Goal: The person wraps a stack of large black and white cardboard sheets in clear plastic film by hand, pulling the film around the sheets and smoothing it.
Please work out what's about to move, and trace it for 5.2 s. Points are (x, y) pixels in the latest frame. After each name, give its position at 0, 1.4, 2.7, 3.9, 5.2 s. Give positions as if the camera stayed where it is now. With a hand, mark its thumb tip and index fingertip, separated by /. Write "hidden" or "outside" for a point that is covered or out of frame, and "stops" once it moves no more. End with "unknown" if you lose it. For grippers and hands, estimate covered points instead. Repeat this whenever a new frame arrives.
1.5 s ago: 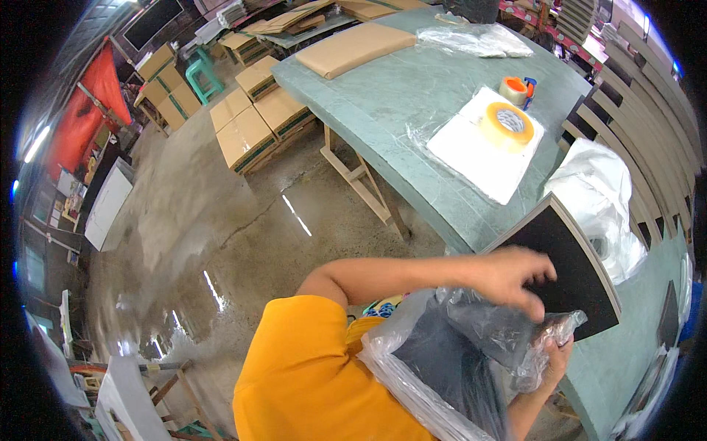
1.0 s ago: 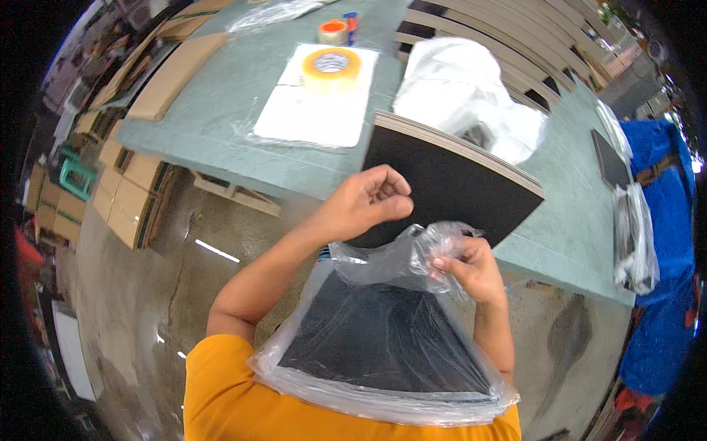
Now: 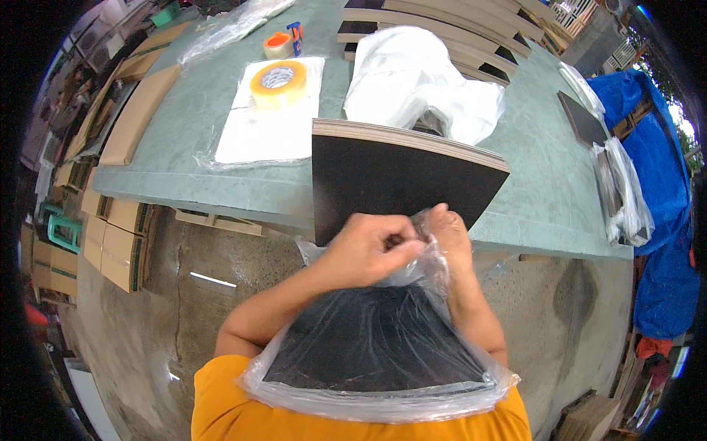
clear plastic bag: (425, 254) (412, 238) (382, 266) (411, 209) (383, 359)
black and white cardboard sheet: (403, 182) (403, 182) (403, 182) (398, 236) (386, 358)
left hand: (416, 250)/(408, 250) (383, 236)/(368, 242) (337, 254)/(339, 249) (279, 194)/(314, 163) (306, 269)/(308, 256)
right hand: (427, 212)/(428, 231) (438, 221)/(433, 236) (476, 296)/(470, 286) (521, 235)/(523, 207) (467, 258)/(467, 257)

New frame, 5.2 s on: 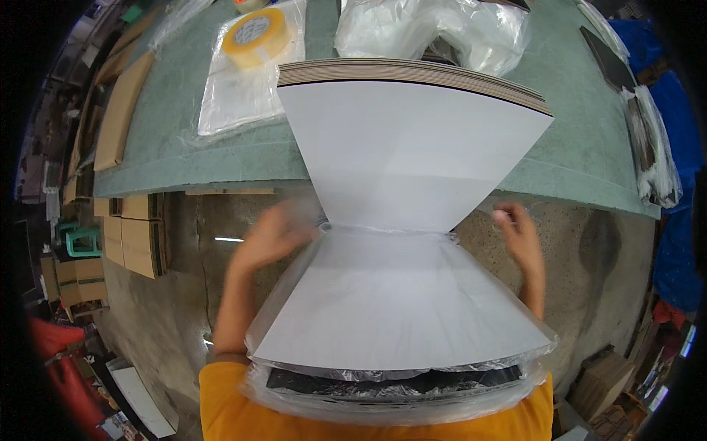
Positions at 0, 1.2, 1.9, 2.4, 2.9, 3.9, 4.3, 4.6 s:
bunch of clear plastic bags: hidden (386, 10) (362, 238) (398, 218) (408, 218) (278, 227) (394, 231) (298, 230)
left hand: (313, 239)/(315, 222) outside (391, 255)/(409, 235) (341, 145)/(361, 152) (336, 147)/(359, 156) (233, 210)/(230, 188) (457, 245)/(444, 230) (288, 178)/(283, 179)
right hand: (499, 213)/(499, 211) (401, 261)/(393, 246) (440, 317)/(442, 268) (466, 256)/(466, 202) (478, 239)/(470, 233) (554, 200)/(550, 198) (458, 209)/(455, 218) (505, 223)/(494, 235)

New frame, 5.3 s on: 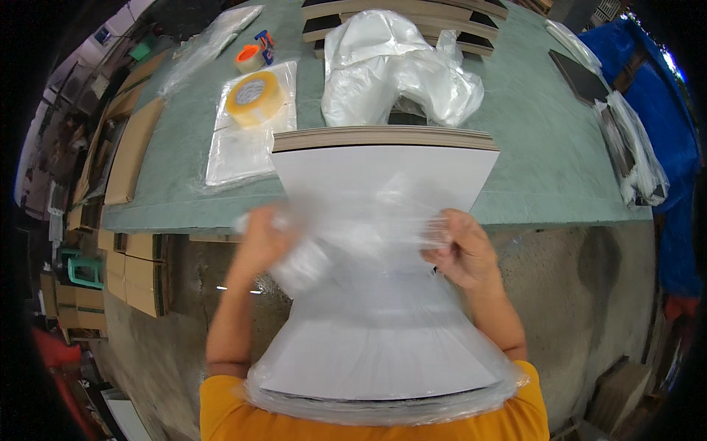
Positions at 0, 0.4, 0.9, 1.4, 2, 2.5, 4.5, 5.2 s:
black and white cardboard sheet: (381, 182) (381, 182) (381, 182) (381, 182) (381, 182) (385, 248) (383, 352) (383, 352)
bunch of clear plastic bags: (304, 256) (323, 206) (292, 316) (287, 246) (249, 256) (257, 287) (386, 262) (358, 260)
clear plastic bag: hidden hidden (429, 301) (416, 255) (322, 210) (374, 250) (380, 354) (380, 354)
left hand: (306, 225)/(299, 222) (413, 294)/(408, 269) (346, 303)/(360, 291) (348, 306)/(351, 301) (233, 179)/(224, 156) (274, 251)/(283, 227) (362, 242)/(361, 192) (242, 222)/(242, 216)
right hand: (457, 219)/(450, 240) (474, 248)/(485, 196) (449, 302)/(431, 294) (464, 259)/(471, 247) (471, 238)/(455, 200) (514, 255)/(502, 241) (432, 302)/(418, 272) (514, 241)/(501, 239)

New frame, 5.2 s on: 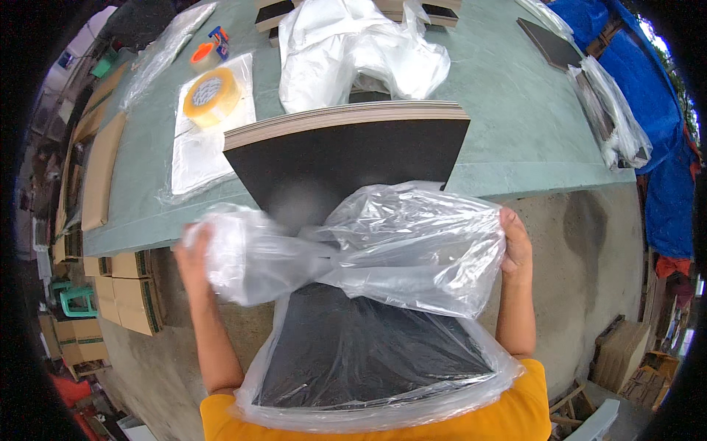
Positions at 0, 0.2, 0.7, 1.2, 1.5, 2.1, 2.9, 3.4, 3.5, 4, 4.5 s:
black and white cardboard sheet: (348, 165) (348, 165) (348, 165) (348, 165) (348, 165) (348, 165) (348, 165) (348, 165) (346, 209) (363, 276) (365, 356)
bunch of clear plastic bags: (331, 254) (313, 264) (318, 259) (327, 288) (259, 236) (275, 284) (218, 239) (260, 246) (262, 247) (236, 274) (245, 302)
clear plastic bag: hidden hidden hidden hidden hidden (357, 292) (370, 237) (272, 200) (296, 197) (359, 278) (367, 356)
left hand: (210, 229)/(210, 223) (238, 237)/(223, 208) (223, 245)/(220, 242) (379, 266)/(368, 261) (228, 190)/(207, 187) (345, 258)/(346, 251) (290, 286)/(294, 278) (197, 190)/(190, 139) (217, 207)/(235, 137) (263, 290)/(276, 276) (275, 285)/(270, 264)
right hand: (497, 214)/(482, 213) (442, 244)/(439, 242) (495, 217)/(490, 226) (412, 226)/(408, 241) (401, 265)/(400, 262) (406, 327)/(404, 323) (447, 246)/(437, 226) (469, 169)/(444, 122) (490, 167)/(463, 113) (450, 253)/(439, 248) (460, 268)/(439, 266)

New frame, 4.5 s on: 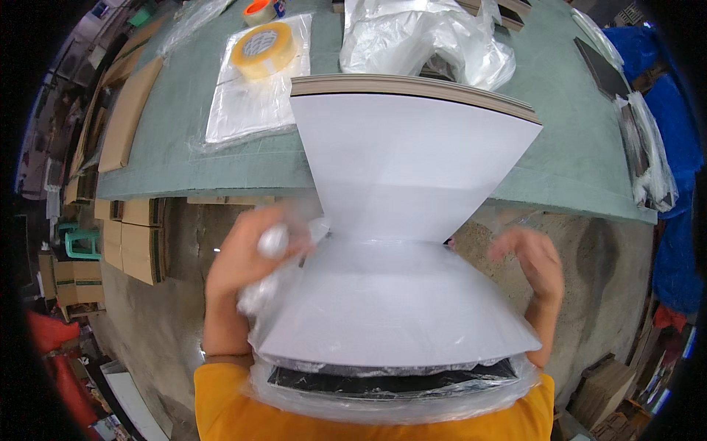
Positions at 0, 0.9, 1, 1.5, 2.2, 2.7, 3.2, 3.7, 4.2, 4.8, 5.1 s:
bunch of clear plastic bags: (271, 270) (349, 261) (368, 261) (388, 248) (405, 219) (298, 242) (377, 240) (320, 171) (312, 292) (247, 353) (237, 210)
clear plastic bag: hidden hidden hidden hidden hidden hidden hidden hidden (498, 239) (415, 284) (384, 272)
left hand: (308, 255)/(304, 232) (393, 220)/(388, 214) (403, 241)/(399, 232) (404, 242)/(399, 220) (360, 187)/(346, 161) (296, 192)/(289, 188) (361, 211)/(346, 213) (408, 257)/(421, 219) (341, 241)/(350, 206) (328, 341)/(352, 342) (301, 222)/(305, 221)
right hand: (499, 266)/(476, 262) (437, 230)/(430, 223) (478, 180)/(463, 159) (469, 225)/(468, 201) (474, 237)/(465, 235) (500, 211)/(489, 244) (458, 204)/(455, 217) (451, 247)/(461, 192) (501, 268)/(450, 265) (444, 285)/(444, 265) (468, 354)/(471, 342)

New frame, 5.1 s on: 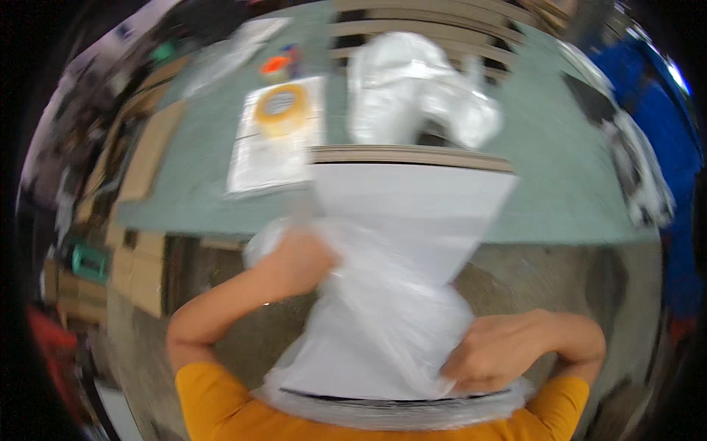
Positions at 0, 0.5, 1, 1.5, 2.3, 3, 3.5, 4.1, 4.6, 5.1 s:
black and white cardboard sheet: (407, 209) (407, 209) (411, 245) (405, 320) (406, 358) stops
bunch of clear plastic bags: (271, 243) (302, 254) (305, 228) (303, 259) (334, 270) (391, 275) (405, 269) (423, 290) (421, 302) (432, 298)
clear plastic bag: (392, 303) (435, 272) (419, 210) (405, 322) (404, 362) stops
left hand: (325, 260)/(328, 260) (351, 330)/(342, 319) (301, 204)/(329, 161) (339, 278)/(341, 277) (411, 262)/(407, 257) (371, 251)/(386, 208) (385, 261)/(393, 218) (381, 263)/(395, 240) (432, 302)/(438, 283) (425, 291)/(427, 279)
right hand: (462, 379)/(465, 369) (517, 230)/(514, 212) (533, 243)/(533, 203) (452, 292)/(448, 291) (403, 319)/(404, 313) (476, 295)/(447, 250) (437, 296)/(441, 293) (478, 272)/(471, 276) (459, 271)/(451, 280) (481, 255)/(470, 265)

